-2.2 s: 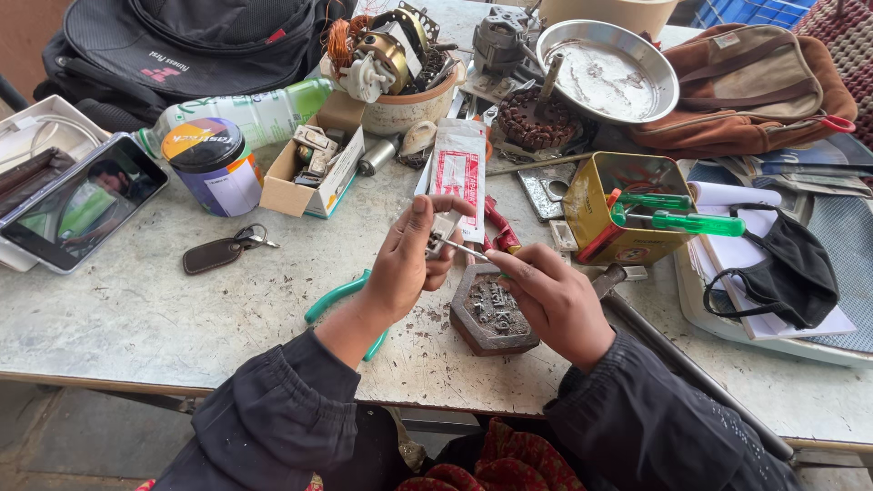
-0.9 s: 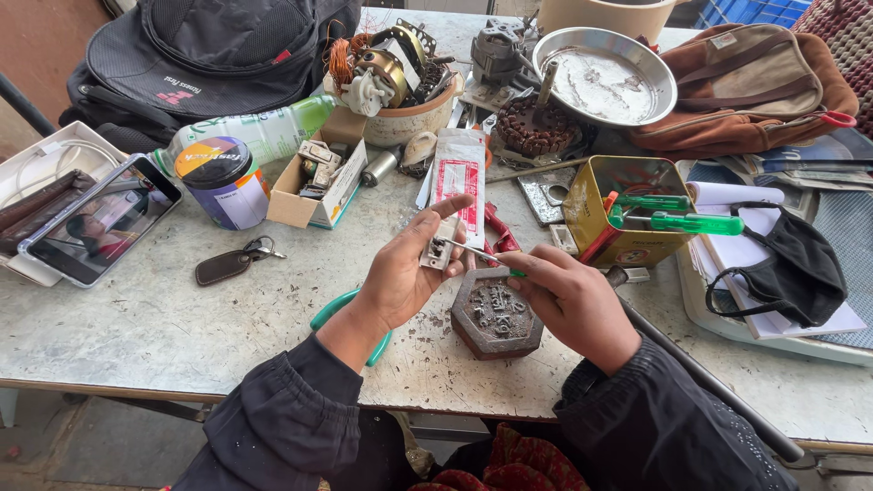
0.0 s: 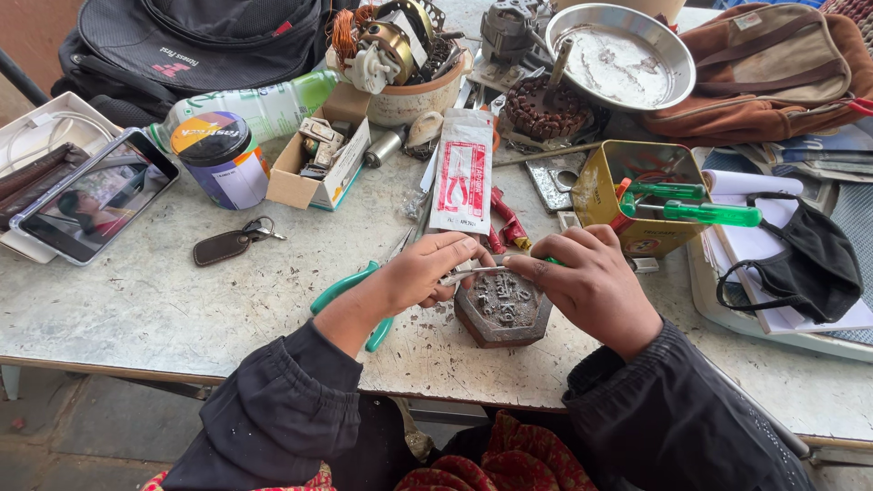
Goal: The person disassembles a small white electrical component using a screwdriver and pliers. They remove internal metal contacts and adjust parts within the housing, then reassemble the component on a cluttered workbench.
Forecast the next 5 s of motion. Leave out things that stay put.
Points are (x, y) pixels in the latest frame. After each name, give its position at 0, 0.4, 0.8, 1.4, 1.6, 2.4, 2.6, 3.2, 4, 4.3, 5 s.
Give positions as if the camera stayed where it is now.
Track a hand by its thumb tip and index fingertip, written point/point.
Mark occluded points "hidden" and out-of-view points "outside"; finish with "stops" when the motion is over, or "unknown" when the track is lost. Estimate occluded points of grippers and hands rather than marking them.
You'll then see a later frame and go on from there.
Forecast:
small white electrical switch: (456, 274) (456, 280) (454, 257) (447, 233) (448, 231) (464, 255) (462, 269) (467, 294) (462, 271) (466, 219) (455, 255)
green-handled screwdriver: (525, 265) (521, 268) (525, 261) (508, 256) (502, 259) (520, 275) (523, 280) (531, 298) (540, 277) (527, 258) (520, 272)
left hand: (468, 244)/(487, 266) (470, 252)/(487, 283) (466, 225)/(491, 251) (439, 197)/(472, 198) (437, 195)/(467, 195) (471, 222)/(495, 245) (472, 228)/(491, 261) (490, 259)/(501, 294) (443, 216)/(495, 230) (451, 204)/(484, 202) (461, 213)/(474, 258)
right hand: (531, 276)/(504, 260) (531, 282)/(502, 267) (527, 278)/(502, 260) (514, 274)/(502, 245) (508, 281)/(494, 246) (525, 294)/(511, 265) (531, 303)/(514, 273) (535, 318)/(514, 291) (537, 299)/(526, 274) (521, 273)/(514, 261) (517, 293)/(506, 262)

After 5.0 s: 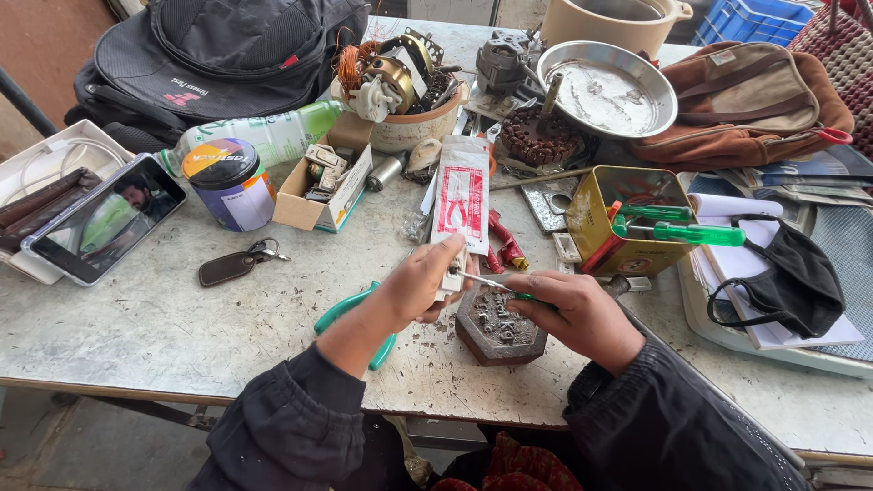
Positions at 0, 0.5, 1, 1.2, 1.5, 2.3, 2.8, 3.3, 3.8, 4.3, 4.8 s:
small white electrical switch: (453, 276) (450, 296) (453, 307) (452, 307) (451, 310) (442, 246) (445, 237) (472, 261) (502, 210) (502, 249) (470, 244)
green-handled screwdriver: (516, 292) (515, 306) (518, 311) (512, 308) (513, 308) (489, 299) (496, 300) (530, 285) (519, 278) (536, 292) (515, 277)
left hand: (458, 235)/(471, 278) (471, 264)/(465, 309) (478, 279)/(466, 324) (478, 277)/(463, 321) (477, 283)/(458, 325) (422, 220)/(454, 252) (428, 235)/(466, 222) (461, 227)/(498, 239) (467, 206)/(490, 166) (492, 232)/(540, 240) (445, 182)/(480, 222)
right hand: (513, 312)/(502, 282) (515, 327)/(506, 297) (521, 326)/(511, 299) (516, 321)/(509, 293) (517, 322)/(506, 293) (492, 307)/(484, 309) (507, 293)/(488, 310) (520, 298)/(525, 278) (525, 288)/(511, 285) (545, 300)/(522, 294) (517, 285)/(507, 286)

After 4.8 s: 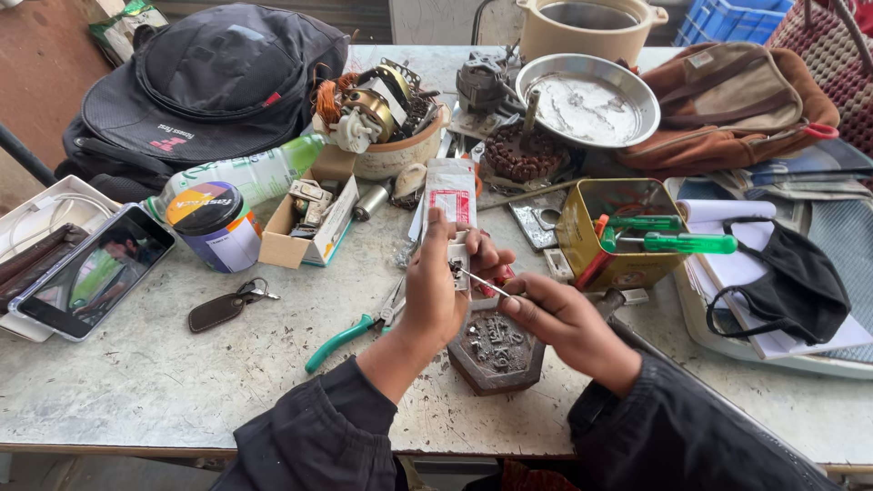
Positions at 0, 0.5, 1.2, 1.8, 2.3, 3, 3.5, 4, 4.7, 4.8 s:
small white electrical switch: (458, 269) (421, 239) (445, 239) (462, 251) (471, 265) (482, 284) (498, 249) (492, 239) (504, 270) (494, 270)
green-handled screwdriver: (507, 296) (460, 288) (477, 302) (498, 303) (520, 305) (530, 310) (538, 286) (543, 289) (558, 262) (547, 266)
left hand: (429, 210)/(467, 246) (369, 208)/(422, 219) (415, 207)/(450, 220) (447, 212)/(462, 228) (478, 226)/(479, 237) (485, 230)/(498, 290) (499, 251)/(506, 235) (510, 247)/(510, 219) (497, 243)/(528, 268) (482, 234)/(518, 264)
right hand: (510, 304)/(501, 305) (472, 296)/(462, 312) (489, 291)/(471, 314) (508, 292)/(497, 316) (530, 298)/(520, 326) (527, 327)/(531, 306) (553, 291)/(533, 307) (532, 313)/(539, 266) (594, 242)/(592, 236) (574, 245)/(567, 250)

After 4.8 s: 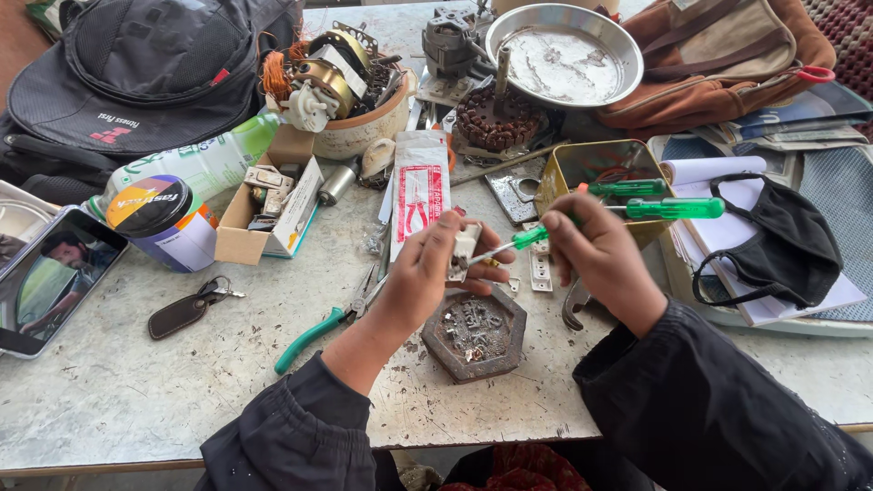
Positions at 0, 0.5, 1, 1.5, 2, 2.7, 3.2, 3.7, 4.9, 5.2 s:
small white electrical switch: (462, 251) (449, 242) (463, 244) (484, 264) (503, 252) stops
green-handled screwdriver: (521, 241) (489, 258) (518, 256) (532, 278) (539, 248) (538, 253) (549, 276) (545, 286) (542, 286) (535, 290)
left hand: (446, 213)/(488, 243) (418, 208)/(463, 222) (431, 213)/(474, 219) (483, 242)/(495, 238) (502, 268)/(514, 232) (501, 268)/(511, 236) (492, 255)/(507, 231) (493, 256)/(507, 236) stops
right hand: (549, 218)/(543, 222) (484, 301)/(492, 266) (510, 268)/(514, 247) (492, 287)/(502, 260) (522, 254)/(516, 267) (524, 261)/(527, 257) (514, 279)/(520, 257) (514, 283)/(516, 257) (521, 279)/(519, 257) (515, 272)/(519, 254)

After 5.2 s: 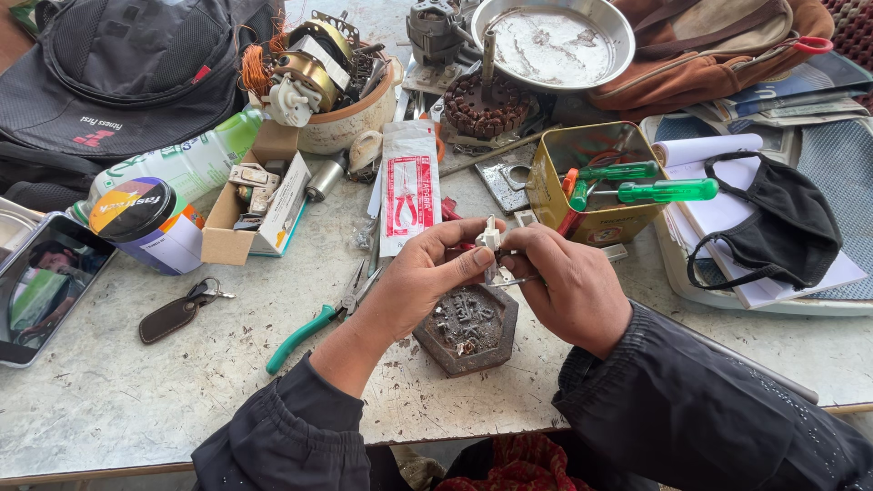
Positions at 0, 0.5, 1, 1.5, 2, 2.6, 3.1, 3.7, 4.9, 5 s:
small white electrical switch: (488, 244) (491, 251) (485, 252) (481, 252) (481, 251) (485, 247) (472, 241) (468, 256) hidden hidden
green-handled screwdriver: (527, 280) (536, 247) (531, 281) (533, 277) (534, 282) (541, 259) (552, 263) (536, 282) (472, 265) (472, 266)
left hand: (484, 252)/(499, 228) (487, 259)/(500, 237) (479, 254)/(494, 237) (476, 254)/(489, 236) (477, 251)/(490, 238) (478, 253)/(491, 230) (458, 233)/(486, 216) (461, 237)/(493, 228) (452, 224)/(480, 222) (443, 215)/(472, 213)
right hand: (505, 262)/(509, 243) (509, 247)/(504, 274) (506, 268)/(510, 255) (512, 271)/(504, 254) (504, 276)/(497, 255) (505, 260)/(509, 247) (518, 270)/(518, 257) (509, 295)/(504, 282) (495, 285)/(459, 248) (492, 289)/(459, 257)

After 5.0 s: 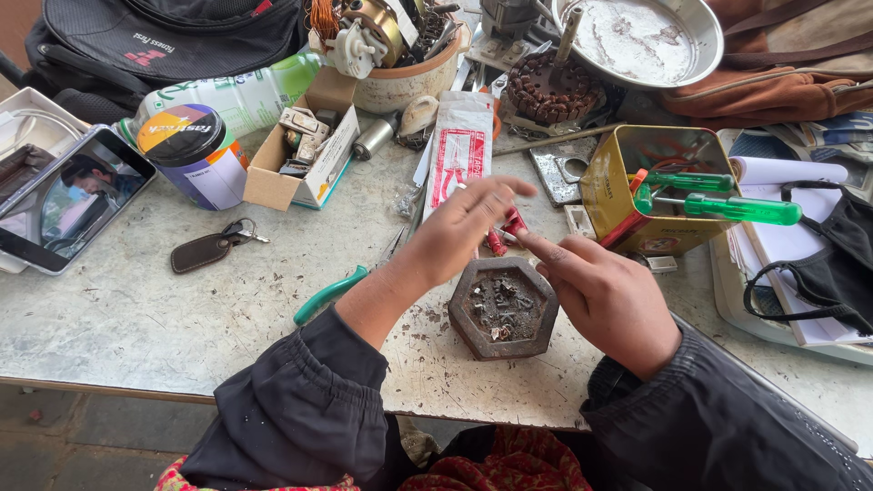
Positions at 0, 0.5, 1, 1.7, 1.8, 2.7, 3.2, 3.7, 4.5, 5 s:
small white electrical switch: hidden (482, 209) (492, 208) (479, 205) (481, 204) (495, 200) (468, 191) (477, 199) (493, 201) (478, 211)
green-handled screwdriver: (525, 247) (552, 246) (545, 251) (544, 247) (547, 240) (554, 250) (549, 249) (547, 253) (562, 245) (543, 248)
left hand: (504, 188)/(531, 191) (482, 181)/(521, 191) (504, 198)/(519, 214) (471, 161)/(517, 188) (473, 165)/(515, 184) (514, 206)/(505, 175) (462, 153)/(498, 150) (469, 168)/(507, 162) (495, 186)/(518, 156) (459, 158)/(516, 185)
right hand: (541, 274)/(513, 235) (556, 276)/(526, 230) (551, 282)/(526, 235) (553, 273)/(537, 236) (555, 269)/(539, 229) (563, 277)/(533, 233) (551, 270)/(533, 233) (547, 277)/(532, 228) (555, 269)/(546, 214) (550, 280)/(537, 234)

